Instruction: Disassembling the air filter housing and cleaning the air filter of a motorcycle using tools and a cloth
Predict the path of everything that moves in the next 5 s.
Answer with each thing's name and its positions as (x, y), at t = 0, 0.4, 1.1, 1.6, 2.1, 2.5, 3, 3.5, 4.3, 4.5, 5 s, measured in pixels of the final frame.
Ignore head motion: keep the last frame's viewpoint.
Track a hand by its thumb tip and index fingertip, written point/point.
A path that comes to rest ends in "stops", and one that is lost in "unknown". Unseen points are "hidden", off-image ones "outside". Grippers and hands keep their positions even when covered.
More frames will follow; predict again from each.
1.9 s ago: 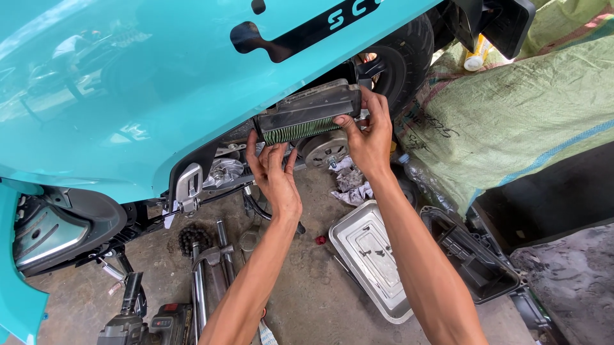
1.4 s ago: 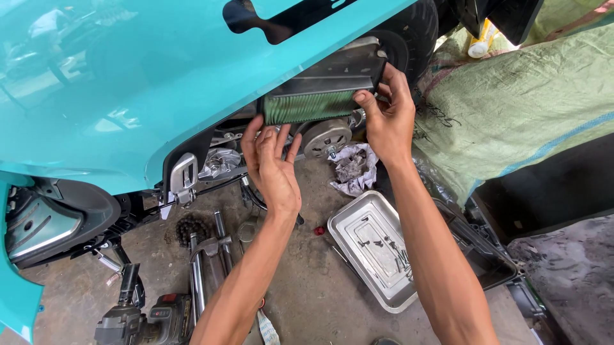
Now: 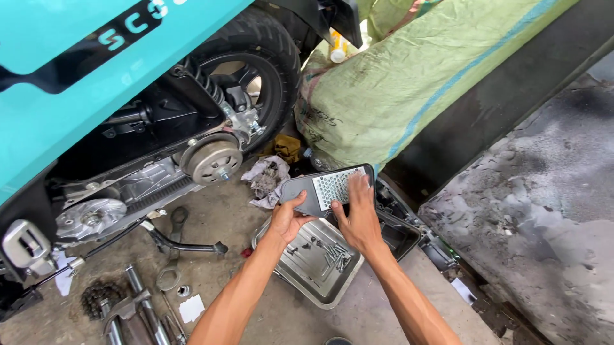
green pleated air filter with black frame: (328, 190) (341, 193) (301, 174) (300, 179) (341, 202) (372, 223) (377, 225) (413, 213) (403, 210) (404, 210) (368, 227)
black plastic air filter cover: (395, 235) (395, 235) (366, 228) (382, 248) (431, 328) (430, 326) (436, 310) stops
left hand: (306, 190)/(302, 189) (320, 192)/(314, 192) (270, 178)/(276, 181) (266, 185)/(272, 187) (320, 208)/(318, 201) (364, 253)/(380, 251) (367, 266)/(378, 263) (324, 264)/(341, 247) (328, 261)/(339, 247) (346, 242)/(346, 223) (377, 255)/(369, 210)
right hand: (332, 200)/(350, 176) (344, 207)/(369, 180) (385, 223)/(387, 209) (410, 255)/(406, 230) (463, 342)/(464, 322) (461, 337)/(469, 321) (379, 255)/(371, 246) (407, 247)/(411, 227) (420, 239)/(418, 222) (424, 241)/(428, 229) (389, 260)/(394, 249)

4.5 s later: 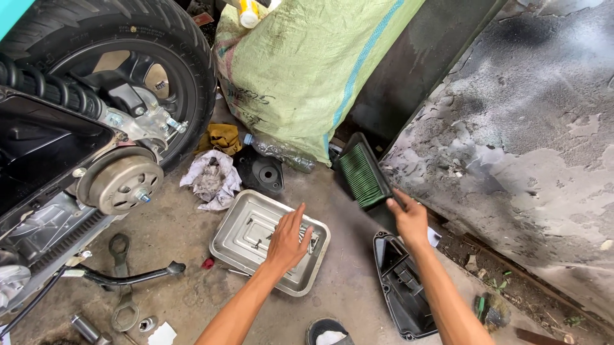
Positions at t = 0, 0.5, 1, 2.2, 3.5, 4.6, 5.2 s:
green pleated air filter with black frame: (363, 177) (330, 206) (331, 212) (327, 213) (342, 210) (335, 207) (309, 231)
left hand: (311, 228)/(307, 208) (345, 233)/(325, 189) (347, 236)/(321, 188) (336, 236)/(334, 228) (261, 265)/(259, 263) (247, 269)/(247, 256) (236, 260)/(232, 249)
right hand: (388, 204)/(391, 190) (359, 231)/(362, 219) (355, 242)/(351, 227) (360, 240)/(362, 226) (369, 223)/(368, 217) (342, 218)/(350, 210) (245, 185)/(255, 182)

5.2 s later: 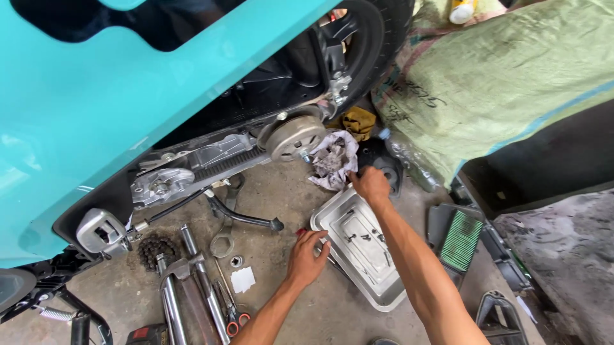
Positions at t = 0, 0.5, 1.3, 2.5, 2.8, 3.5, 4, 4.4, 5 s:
stained white cleaning cloth: (335, 158) (353, 141) (300, 167) (236, 121) (264, 103) (258, 158) (248, 176) (252, 165) (263, 188)
left hand: (328, 244)/(328, 233) (320, 226)/(315, 215) (290, 162)/(291, 156) (257, 202)/(262, 192) (264, 196)/(268, 187) (226, 162)/(234, 160) (199, 163)/(230, 153) (232, 185)/(230, 187) (233, 171)/(236, 172)
right hand: (352, 177)/(360, 177) (378, 127)/(377, 127) (299, 169)/(303, 154) (225, 98)/(227, 97) (263, 115)/(261, 113) (258, 147)/(264, 168) (266, 164)/(257, 163) (277, 162)/(265, 147) (252, 188)/(261, 151)

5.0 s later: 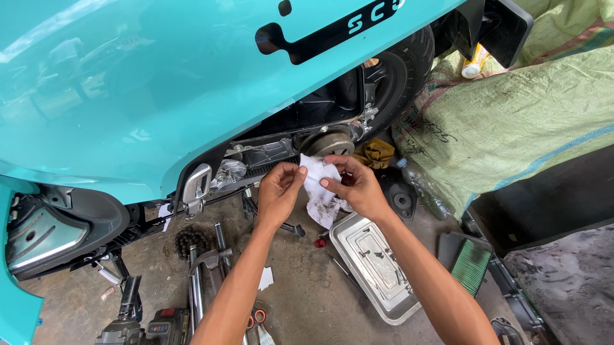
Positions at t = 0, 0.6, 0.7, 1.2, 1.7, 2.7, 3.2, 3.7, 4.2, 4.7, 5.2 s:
stained white cleaning cloth: (322, 187) (321, 197) (314, 199) (316, 124) (290, 148) (302, 157) (330, 119) (315, 120) (302, 133) stops
left hand: (303, 170)/(303, 172) (312, 190)/(305, 174) (304, 182)/(307, 175) (289, 170)/(289, 162) (286, 168)/(276, 147) (281, 166)/(277, 139) (281, 165)/(279, 137) (282, 167)/(277, 136) (280, 169)/(278, 138) stops
right hand: (321, 183)/(328, 156) (318, 192)/(320, 183) (322, 192)/(321, 188) (310, 106)/(313, 100) (292, 106)/(291, 111) (283, 123)/(286, 122) (318, 122)/(319, 113) (302, 118)/(304, 117) (285, 120)/(292, 117) (287, 128)/(296, 116) (289, 117)/(286, 123)

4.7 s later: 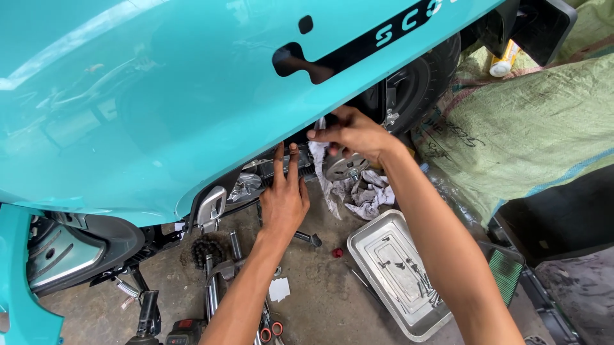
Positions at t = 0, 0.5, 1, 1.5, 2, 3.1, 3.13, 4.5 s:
stained white cleaning cloth: (319, 146) (320, 142) (318, 143) (322, 149) (317, 141) (331, 137) (324, 140) (358, 112)
left hand: (298, 177)/(295, 143) (296, 176)/(297, 145) (302, 181)/(300, 150) (299, 177)/(301, 146) (300, 180)/(300, 150) (293, 178)/(281, 154) (288, 179)/(276, 158) (290, 204)/(290, 187)
right hand: (309, 135)/(316, 120) (310, 122)/(306, 128) (312, 107)/(304, 131) (322, 120)/(320, 129) (304, 118)/(301, 122) (307, 164)/(316, 154) (297, 168)/(306, 155) (373, 141)/(375, 130)

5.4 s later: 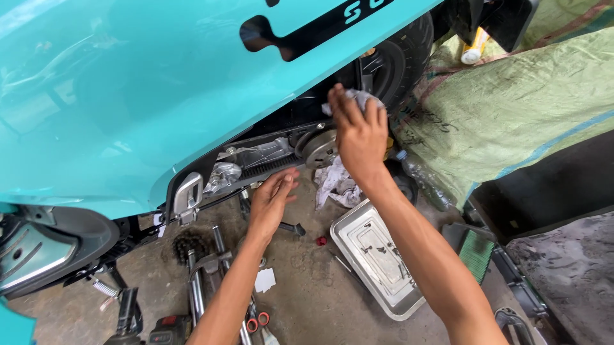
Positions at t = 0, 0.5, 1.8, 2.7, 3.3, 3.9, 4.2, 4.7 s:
green pleated air filter with black frame: (472, 253) (472, 253) (472, 253) (476, 233) (482, 229) (482, 248) stops
stained white cleaning cloth: (357, 102) (354, 193) (439, 214) (413, 190) stops
left hand: (289, 176)/(293, 169) (325, 168)/(332, 167) (432, 209)/(429, 191) (458, 212)/(445, 212) (448, 212)/(449, 209) (472, 220)/(467, 214) (484, 227)/(470, 216) (480, 225)/(465, 217)
right hand: (337, 115)/(328, 98) (350, 186)/(349, 180) (425, 218)/(435, 210) (453, 250)/(495, 241) (470, 236)/(482, 221) (480, 229)/(489, 232) (489, 227)/(489, 232) (486, 229)/(493, 226)

